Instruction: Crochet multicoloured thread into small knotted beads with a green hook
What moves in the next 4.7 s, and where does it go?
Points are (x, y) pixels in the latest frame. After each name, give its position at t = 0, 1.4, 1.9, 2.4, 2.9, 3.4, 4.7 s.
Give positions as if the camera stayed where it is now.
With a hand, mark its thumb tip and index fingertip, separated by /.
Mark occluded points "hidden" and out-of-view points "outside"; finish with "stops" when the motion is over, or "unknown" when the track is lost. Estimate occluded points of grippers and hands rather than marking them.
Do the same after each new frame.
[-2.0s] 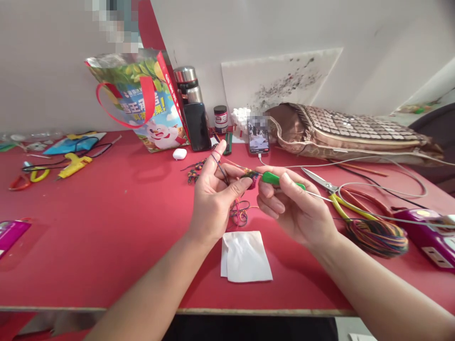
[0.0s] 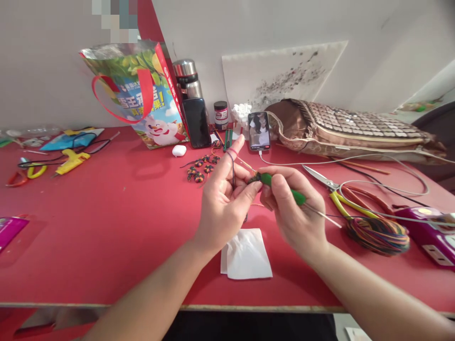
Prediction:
green crochet hook: (283, 189) (284, 187) (301, 184) (305, 191) (293, 210) (283, 186) (285, 210)
multicoloured crochet piece with thread: (253, 180) (250, 194) (252, 195) (245, 188) (242, 186) (251, 188) (251, 189)
left hand: (270, 181)/(249, 138) (261, 195)/(260, 146) (262, 199)/(262, 148) (255, 189)/(249, 133) (247, 186)/(245, 137) (263, 191)/(243, 135) (262, 183)/(240, 130)
right hand: (274, 175)/(262, 175) (278, 164)/(272, 190) (292, 159)/(277, 186) (300, 163)/(278, 185) (282, 191)/(261, 200) (286, 159)/(268, 180) (263, 202)/(252, 196)

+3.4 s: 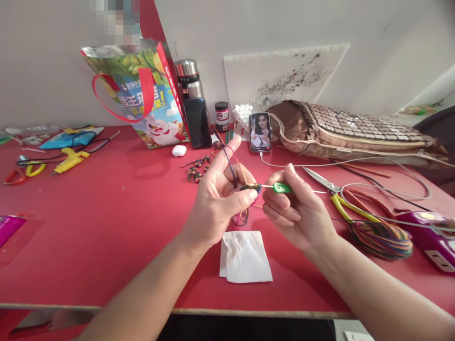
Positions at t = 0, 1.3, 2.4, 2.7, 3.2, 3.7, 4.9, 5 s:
green crochet hook: (286, 189) (288, 214) (285, 192) (280, 189) (290, 189) (299, 189) (301, 205) (299, 204)
left hand: (265, 193)/(245, 136) (264, 185)/(242, 131) (257, 182)/(233, 135) (254, 184)/(239, 134) (262, 195)/(257, 141) (261, 199)/(259, 144) (269, 200)/(244, 137) (270, 199)/(244, 138)
right hand: (289, 161)/(270, 183) (264, 205)/(254, 199) (290, 183)/(268, 180) (287, 172)/(268, 177) (292, 168)/(274, 184) (298, 166)/(280, 185) (284, 191)/(268, 186) (281, 191)/(268, 181)

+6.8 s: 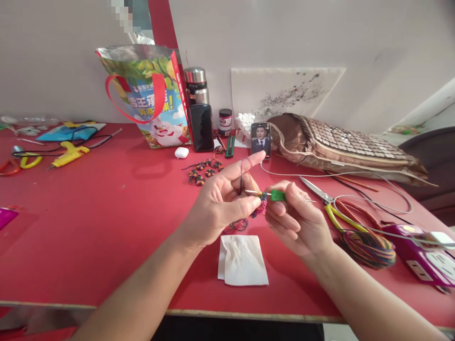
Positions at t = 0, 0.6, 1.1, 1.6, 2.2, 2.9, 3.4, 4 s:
green crochet hook: (281, 196) (296, 197) (312, 200) (295, 199) (296, 199) (310, 200) (317, 201) (315, 216)
multicoloured crochet piece with thread: (259, 203) (261, 213) (262, 218) (254, 196) (269, 220) (270, 223) (266, 216) (254, 203)
left hand: (268, 199)/(268, 153) (269, 216)/(284, 169) (270, 224)/(284, 179) (263, 198)/(267, 156) (279, 224)/(288, 173) (275, 229)/(291, 183) (272, 222)/(286, 179) (261, 209)/(268, 178)
right hand: (289, 184)/(277, 196) (292, 185)/(286, 197) (302, 193)/(295, 203) (295, 187)/(280, 191) (296, 172)/(282, 200) (314, 167)/(292, 201) (321, 169)/(294, 194) (302, 192)/(280, 208)

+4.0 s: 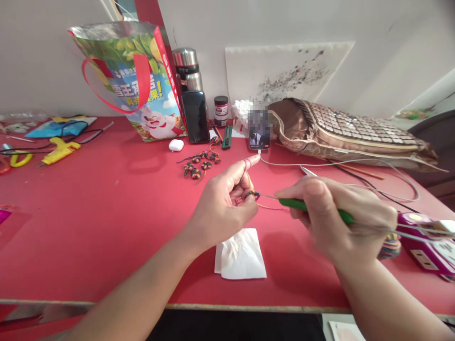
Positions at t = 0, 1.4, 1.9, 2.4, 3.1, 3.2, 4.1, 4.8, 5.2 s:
green crochet hook: (314, 209) (265, 213) (272, 217) (293, 210) (308, 192) (313, 191) (299, 196) (282, 184) (291, 191)
multicoloured crochet piece with thread: (249, 196) (243, 179) (242, 176) (238, 178) (247, 196) (251, 202) (261, 197) (251, 183) (258, 188)
left hand: (256, 202)/(264, 169) (253, 182)/(246, 143) (248, 174)/(260, 161) (243, 180)/(260, 147) (248, 202)/(270, 194) (250, 205)/(278, 176) (269, 193)/(270, 165) (258, 179)/(251, 156) (266, 183)/(250, 144)
right hand: (301, 184)/(276, 202) (245, 199)/(238, 182) (253, 202)/(244, 186) (268, 195)/(255, 195) (279, 181)/(284, 201) (286, 181)/(288, 198) (292, 183)/(279, 187) (271, 174)/(263, 173) (279, 185)/(271, 178)

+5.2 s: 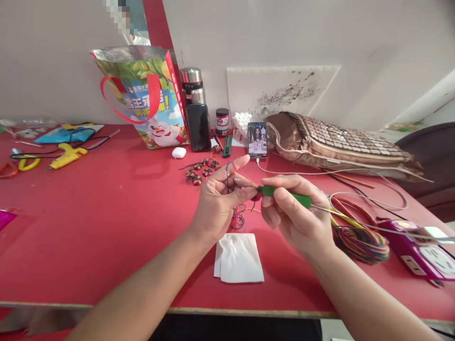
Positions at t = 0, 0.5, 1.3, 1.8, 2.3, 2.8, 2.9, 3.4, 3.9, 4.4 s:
green crochet hook: (284, 196) (277, 195) (273, 198) (272, 197) (266, 193) (263, 198) (264, 200) (274, 200) (272, 190) (276, 192)
multicoloured crochet piece with thread: (256, 193) (251, 187) (247, 189) (246, 188) (240, 188) (240, 189) (242, 190) (248, 188) (245, 183) (246, 185)
left hand: (263, 189)/(249, 154) (255, 182)/(238, 148) (257, 188)/(238, 147) (255, 178)/(235, 143) (250, 174)/(230, 145) (250, 179)/(237, 151) (253, 181)/(239, 151) (254, 184)/(245, 152) (254, 181)/(241, 151) (249, 177)/(242, 158)
right hand: (274, 191)/(267, 184) (264, 190)/(256, 184) (258, 194)/(251, 184) (256, 192)/(256, 175) (231, 199)/(244, 211) (234, 210)/(240, 182) (240, 214)/(250, 174) (269, 196)/(261, 189) (263, 186)/(258, 181) (269, 187)/(261, 178)

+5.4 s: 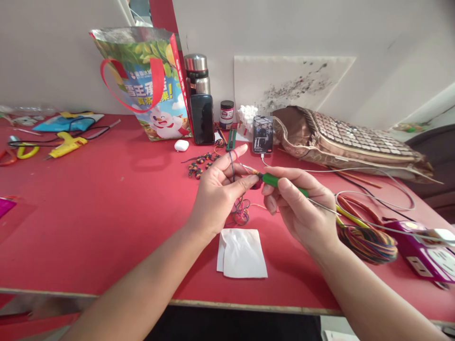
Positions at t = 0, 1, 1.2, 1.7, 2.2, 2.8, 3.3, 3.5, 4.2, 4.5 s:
green crochet hook: (284, 186) (282, 188) (285, 187) (293, 187) (295, 187) (306, 187) (311, 188) (314, 188) stops
left hand: (265, 176)/(251, 146) (260, 174)/(238, 140) (262, 176)/(239, 136) (262, 176)/(239, 131) (258, 172)/(236, 128) (259, 175)/(241, 128) (259, 175)/(252, 132) (262, 177)/(256, 130) (262, 173)/(265, 136) (261, 170)/(264, 144)
right hand: (279, 180)/(268, 173) (278, 183)/(269, 172) (282, 182)/(273, 171) (286, 182)/(280, 172) (287, 181)/(281, 171) (296, 183)/(290, 173) (301, 182)/(298, 176) (306, 182)/(303, 175) (308, 181)/(306, 176) (304, 182)/(302, 175)

